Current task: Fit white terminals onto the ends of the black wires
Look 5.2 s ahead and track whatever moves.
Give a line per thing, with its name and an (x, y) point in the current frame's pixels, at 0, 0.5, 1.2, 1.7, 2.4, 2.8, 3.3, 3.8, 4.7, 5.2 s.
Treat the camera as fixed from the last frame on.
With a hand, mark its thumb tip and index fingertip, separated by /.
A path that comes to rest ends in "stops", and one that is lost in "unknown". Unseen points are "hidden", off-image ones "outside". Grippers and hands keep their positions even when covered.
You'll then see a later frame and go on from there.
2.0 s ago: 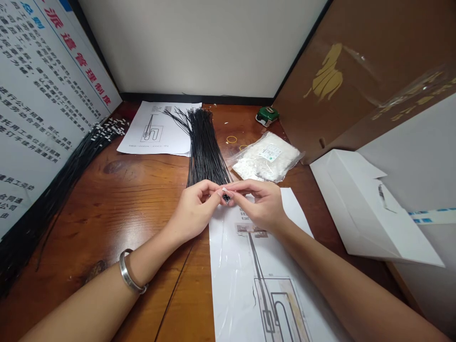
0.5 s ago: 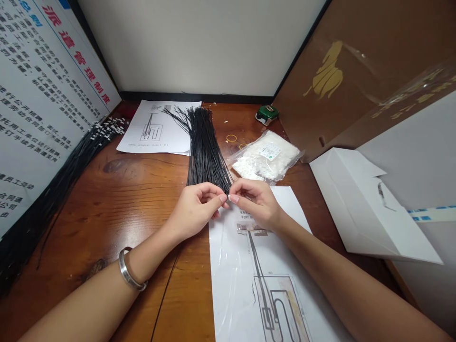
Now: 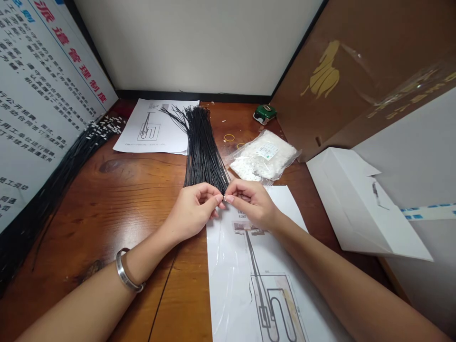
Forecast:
thin black wire: (175, 261) (175, 259) (188, 259) (186, 259) (188, 259) (189, 258) (186, 259) (189, 258) hidden hidden
small white terminal: (224, 198) (222, 187) (222, 185) (221, 185) (224, 181) (221, 185) hidden hidden hidden hidden
left hand: (224, 196)/(223, 201) (222, 186)/(219, 190) (222, 185)/(221, 192) (223, 187)/(222, 193) (221, 186)/(223, 192) (220, 188)/(221, 193) (221, 191)/(224, 191) (216, 191)/(222, 180) (161, 167)/(156, 174) (194, 196)/(190, 204)
right hand: (226, 196)/(230, 204) (224, 192)/(224, 189) (226, 187)/(220, 188) (226, 187)/(219, 189) (230, 184)/(222, 184) (227, 188)/(220, 189) (266, 170)/(259, 165) (255, 170)/(253, 165) (256, 167)/(255, 171) (251, 170)/(250, 176)

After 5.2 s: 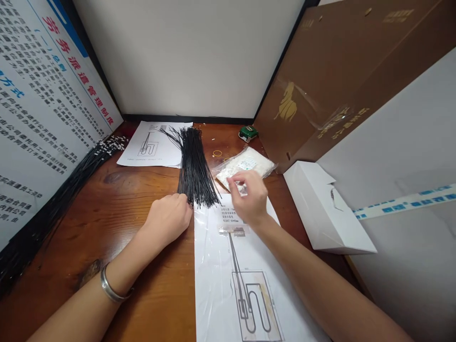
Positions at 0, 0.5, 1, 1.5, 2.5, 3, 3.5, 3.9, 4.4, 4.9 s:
thin black wire: hidden (194, 257) (194, 248) (194, 243) (184, 251) (168, 254) (167, 257) (171, 258) stops
left hand: (186, 203)/(183, 210) (200, 200)/(198, 219) (198, 200)/(197, 209) (198, 193)/(196, 214) (197, 193)/(201, 201) (202, 210)/(197, 221) (200, 199)/(201, 204) (200, 203)/(203, 203) (201, 202)/(203, 207) (201, 201)/(205, 209)
right hand: (231, 180)/(231, 185) (209, 203)/(208, 204) (206, 210)/(203, 211) (205, 218)/(202, 220) (192, 233)/(190, 236) (210, 202)/(206, 203) (196, 221)/(195, 224) (208, 199)/(205, 198) (205, 200)/(199, 196) (206, 198)/(200, 200)

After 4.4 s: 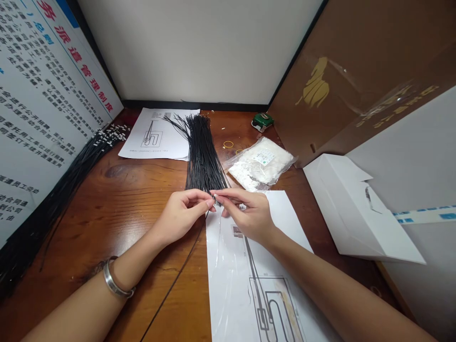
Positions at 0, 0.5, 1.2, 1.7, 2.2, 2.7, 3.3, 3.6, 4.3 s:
thin black wire: (184, 266) (185, 267) (181, 267) (185, 268) (180, 269) (178, 270) (160, 272) stops

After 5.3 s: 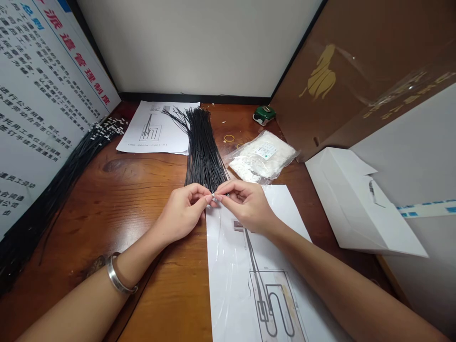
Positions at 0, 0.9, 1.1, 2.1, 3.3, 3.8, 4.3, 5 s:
left hand: (213, 197)/(213, 201) (214, 195)/(217, 201) (216, 196)/(215, 201) (203, 181)/(208, 177) (193, 176)/(188, 183) (199, 172)/(198, 173) (205, 170)/(203, 177) (201, 182)/(214, 183)
right hand: (214, 196)/(216, 199) (221, 190)/(221, 191) (221, 191)/(222, 192) (264, 162)/(260, 163) (259, 163)/(257, 165) (231, 177)/(230, 181) (230, 178)/(229, 183) (224, 196)/(219, 201)

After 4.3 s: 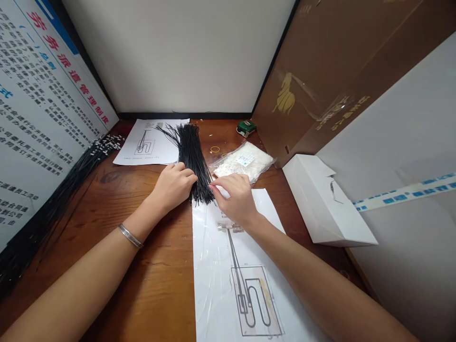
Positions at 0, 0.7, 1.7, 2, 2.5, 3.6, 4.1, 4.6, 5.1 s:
thin black wire: hidden (190, 193) (181, 242) (172, 258) (185, 257) (169, 257) (167, 257) (168, 256) (164, 252)
small white terminal: hidden hidden hidden hidden hidden (204, 188) (198, 197) stops
left hand: (192, 179)/(192, 185) (178, 186)/(187, 187) (192, 184)/(187, 182) (197, 212)/(184, 209) (192, 186)/(195, 191) (198, 196)/(198, 203) (199, 199)/(200, 208) (199, 197)/(197, 202) (180, 191)/(177, 195)
right hand: (212, 185)/(212, 189) (206, 200)/(202, 204) (191, 225)/(186, 233) (201, 204)/(195, 206) (188, 221)/(184, 226) (208, 191)/(204, 190) (203, 198)/(197, 198) (202, 195)/(202, 197) (203, 196)/(199, 195)

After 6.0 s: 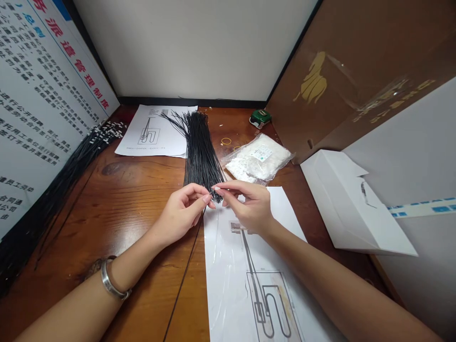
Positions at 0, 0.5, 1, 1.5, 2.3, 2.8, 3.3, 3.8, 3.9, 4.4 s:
thin black wire: (188, 262) (186, 263) (186, 263) (186, 263) (183, 263) (183, 263) (183, 263) (179, 266) stops
small white terminal: (214, 188) (214, 190) (215, 189) (213, 193) (212, 192) (213, 193) (213, 195) stops
right hand: (218, 190)/(215, 189) (219, 193)/(214, 190) (220, 189)/(215, 191) (219, 193)/(212, 193) (217, 193)/(212, 191) (216, 193)/(211, 194) (217, 194)/(211, 195) (217, 197)/(215, 202) stops

